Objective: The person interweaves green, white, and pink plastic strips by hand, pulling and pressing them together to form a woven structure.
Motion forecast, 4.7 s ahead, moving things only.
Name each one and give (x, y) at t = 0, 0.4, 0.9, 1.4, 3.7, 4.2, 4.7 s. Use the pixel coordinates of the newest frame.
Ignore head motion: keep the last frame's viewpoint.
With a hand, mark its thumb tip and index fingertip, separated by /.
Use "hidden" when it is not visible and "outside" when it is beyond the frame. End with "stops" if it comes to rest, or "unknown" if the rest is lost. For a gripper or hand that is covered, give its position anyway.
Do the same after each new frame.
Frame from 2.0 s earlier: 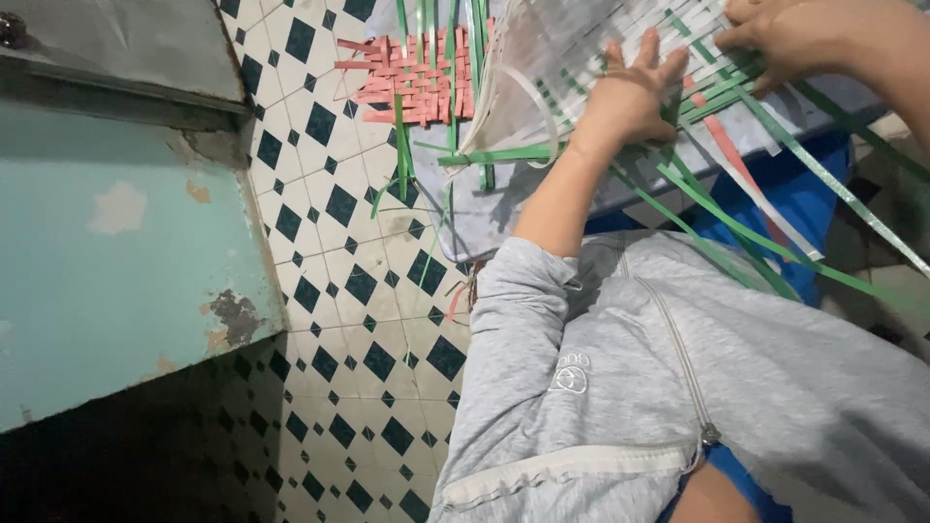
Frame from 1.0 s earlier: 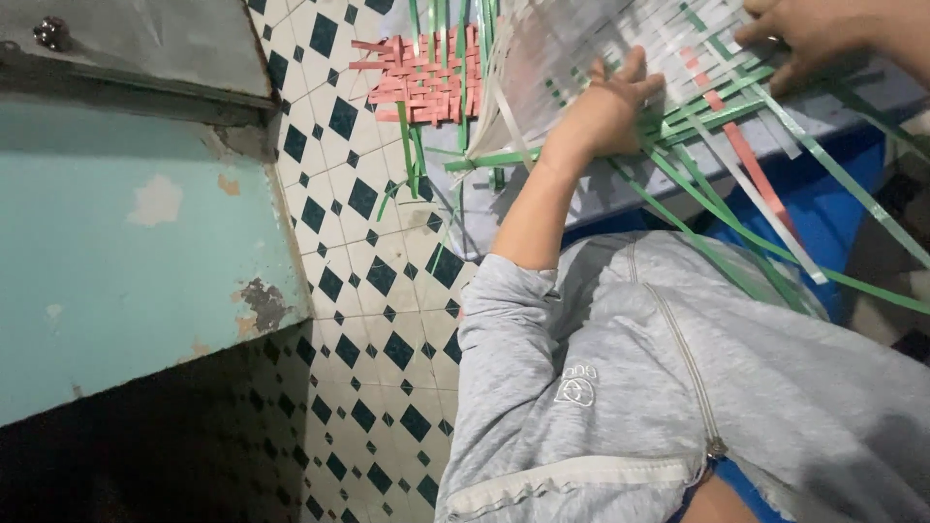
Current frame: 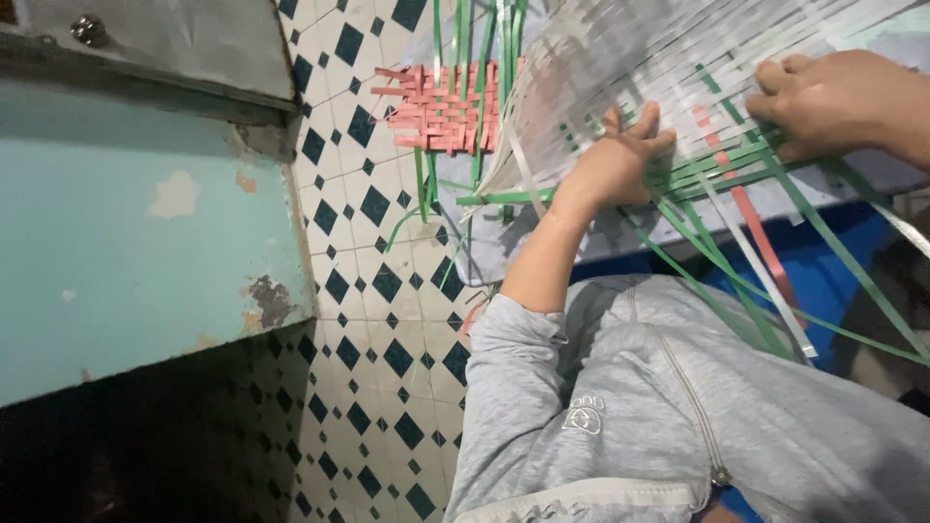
white and green woven plastic-strip basket: (647, 87) (652, 88) (677, 54) (672, 49) (705, 101) (666, 120) (760, 99)
left hand: (630, 189)/(673, 135) (629, 184)/(675, 132) (700, 196)/(689, 114) (705, 174)/(700, 110) (667, 176)/(645, 109) (570, 252)/(561, 190) (749, 340)/(767, 272)
right hand: (801, 149)/(780, 110) (797, 154)/(777, 108) (776, 169)/(765, 97) (788, 148)/(780, 87) (826, 425)/(770, 367) (726, 235)/(717, 226) (841, 174)/(847, 159)

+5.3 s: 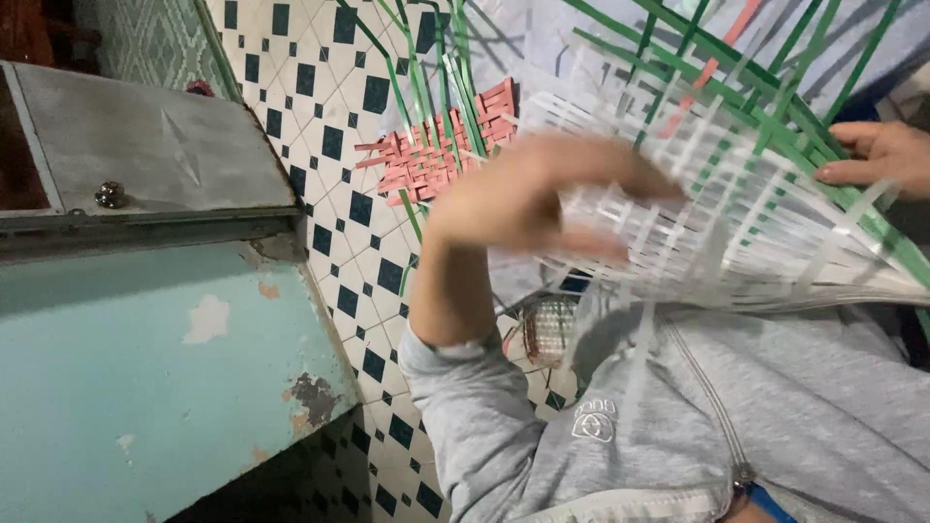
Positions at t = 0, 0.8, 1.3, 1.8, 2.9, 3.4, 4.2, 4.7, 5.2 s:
white and green woven plastic-strip basket: (712, 203) (709, 199) (705, 193) (708, 203) (724, 217) (731, 196) stops
left hand: (629, 264)/(672, 207) (686, 126)/(694, 100) (701, 140)/(706, 126) (710, 144)/(711, 134) (759, 115)/(720, 75) (745, 110)/(716, 77) (726, 107)/(740, 72) (723, 101)/(734, 69) (725, 101)/(733, 67)
right hand: (828, 181)/(812, 162) (799, 169)/(803, 174) (806, 156)/(801, 165) (806, 133)/(785, 85) (899, 132)/(868, 111) (869, 122)/(823, 93) (842, 124)/(808, 103) (849, 116)/(827, 102) (824, 116)/(811, 91)

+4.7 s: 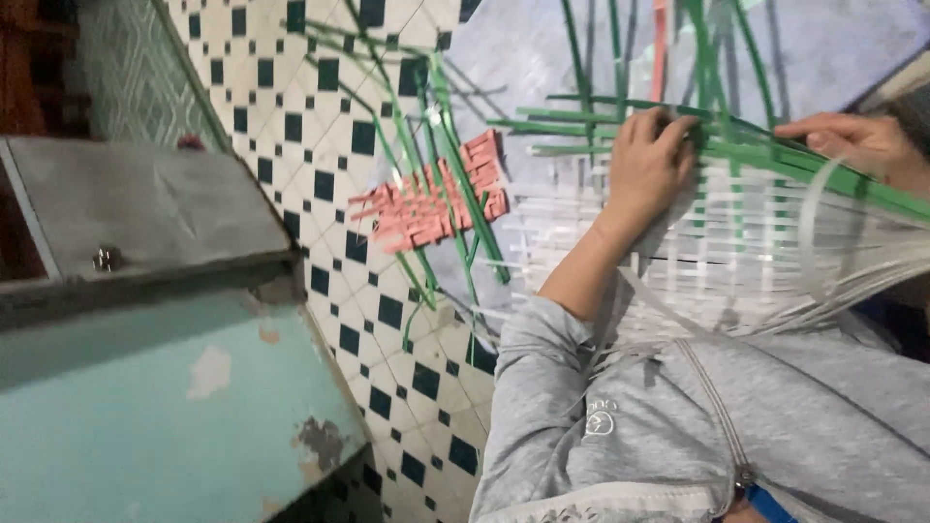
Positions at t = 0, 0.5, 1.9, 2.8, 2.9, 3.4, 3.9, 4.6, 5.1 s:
left hand: (684, 144)/(690, 115) (687, 143)/(688, 114) (628, 139)/(612, 114) (626, 132)/(612, 138) (625, 133)/(613, 139) (658, 147)/(661, 127) (670, 152)/(672, 135) (683, 163)/(665, 133) (696, 173)/(673, 138)
right hand: (806, 144)/(784, 133) (782, 147)/(766, 125) (767, 148)/(755, 122) (775, 158)/(763, 144) (775, 157)/(757, 144) (768, 155)/(750, 146) (774, 165)/(757, 159) (761, 157)/(747, 152) (771, 171)/(754, 161)

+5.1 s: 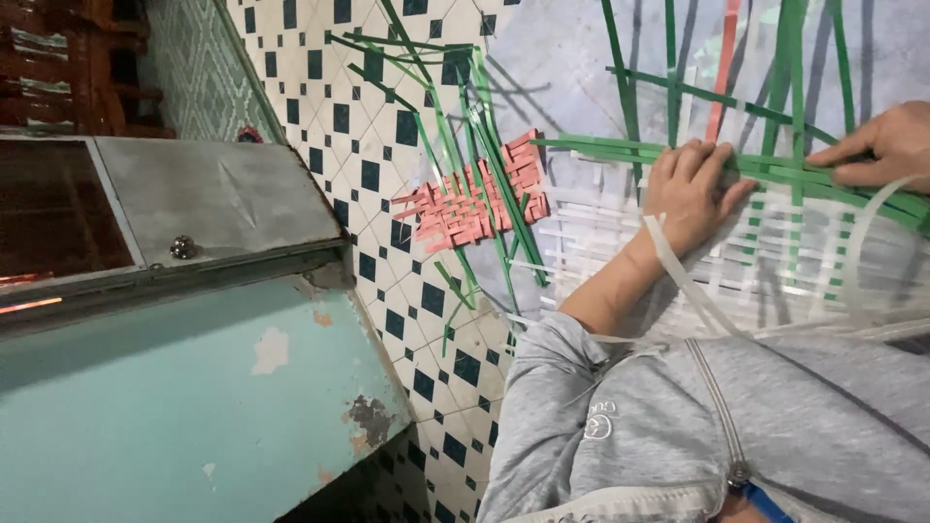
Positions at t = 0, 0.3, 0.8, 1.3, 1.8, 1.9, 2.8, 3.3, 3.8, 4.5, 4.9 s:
white and green woven plastic-strip basket: (741, 244) (748, 228) (737, 219) (745, 219) (732, 209) (734, 215) (720, 215) (724, 214) (720, 213) (729, 216) (735, 220)
left hand: (750, 179)/(727, 141) (734, 164)/(719, 119) (720, 155)/(720, 106) (739, 149)/(745, 95) (695, 150)/(708, 101) (660, 141)/(671, 102) (545, 175)/(541, 170) (547, 179)/(549, 175) (554, 176)/(551, 171) (709, 128)/(714, 105) (742, 137)/(733, 118)
right hand: (841, 173)/(822, 162) (827, 147)/(814, 129) (833, 132)/(814, 117) (865, 120)/(841, 96) (818, 119)/(806, 94) (815, 122)/(803, 96) (804, 129)/(791, 103) (807, 126)/(794, 103) (804, 127)/(792, 103) (817, 134)/(801, 107) (827, 129)/(806, 103)

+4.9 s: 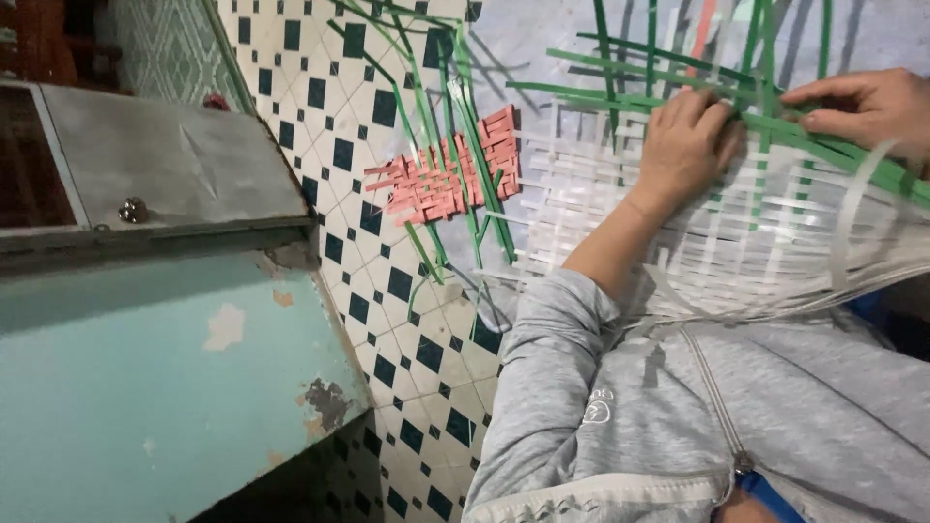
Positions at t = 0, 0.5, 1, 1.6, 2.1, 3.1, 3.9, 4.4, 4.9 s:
left hand: (736, 125)/(729, 105) (751, 124)/(753, 95) (755, 131)/(755, 102) (756, 130)/(764, 94) (757, 135)/(760, 105) stops
right hand: (811, 126)/(793, 99) (815, 120)/(798, 92) (809, 124)/(792, 87) (814, 121)/(789, 73) (806, 117)/(783, 71) (810, 112)/(788, 79) (810, 107)/(795, 65) (803, 99)/(794, 70) (803, 100)/(795, 72)

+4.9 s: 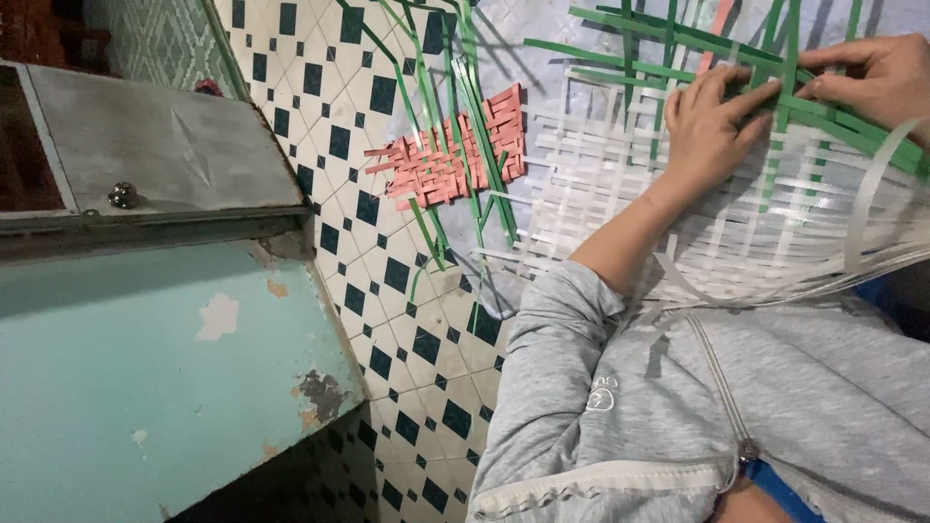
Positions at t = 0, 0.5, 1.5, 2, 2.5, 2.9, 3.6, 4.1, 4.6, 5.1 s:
white and green woven plastic-strip basket: (727, 196) (728, 196) (730, 200) (729, 198) (727, 201) (723, 198) (706, 201) (718, 202) stops
left hand: (771, 119)/(773, 87) (770, 120)/(773, 85) (710, 70)/(697, 42) (702, 80)/(696, 66) (699, 82)/(702, 70) (693, 82)/(695, 74) (633, 85)/(639, 61) (639, 88)/(649, 63) (640, 84)/(646, 72) (643, 83)/(649, 74)
right hand: (812, 86)/(804, 56) (816, 84)/(806, 57) (819, 91)/(806, 66) (822, 95)/(810, 73) (822, 113)/(811, 95) (820, 119)/(808, 102) (811, 119)/(800, 93) (826, 129)/(806, 106) stops

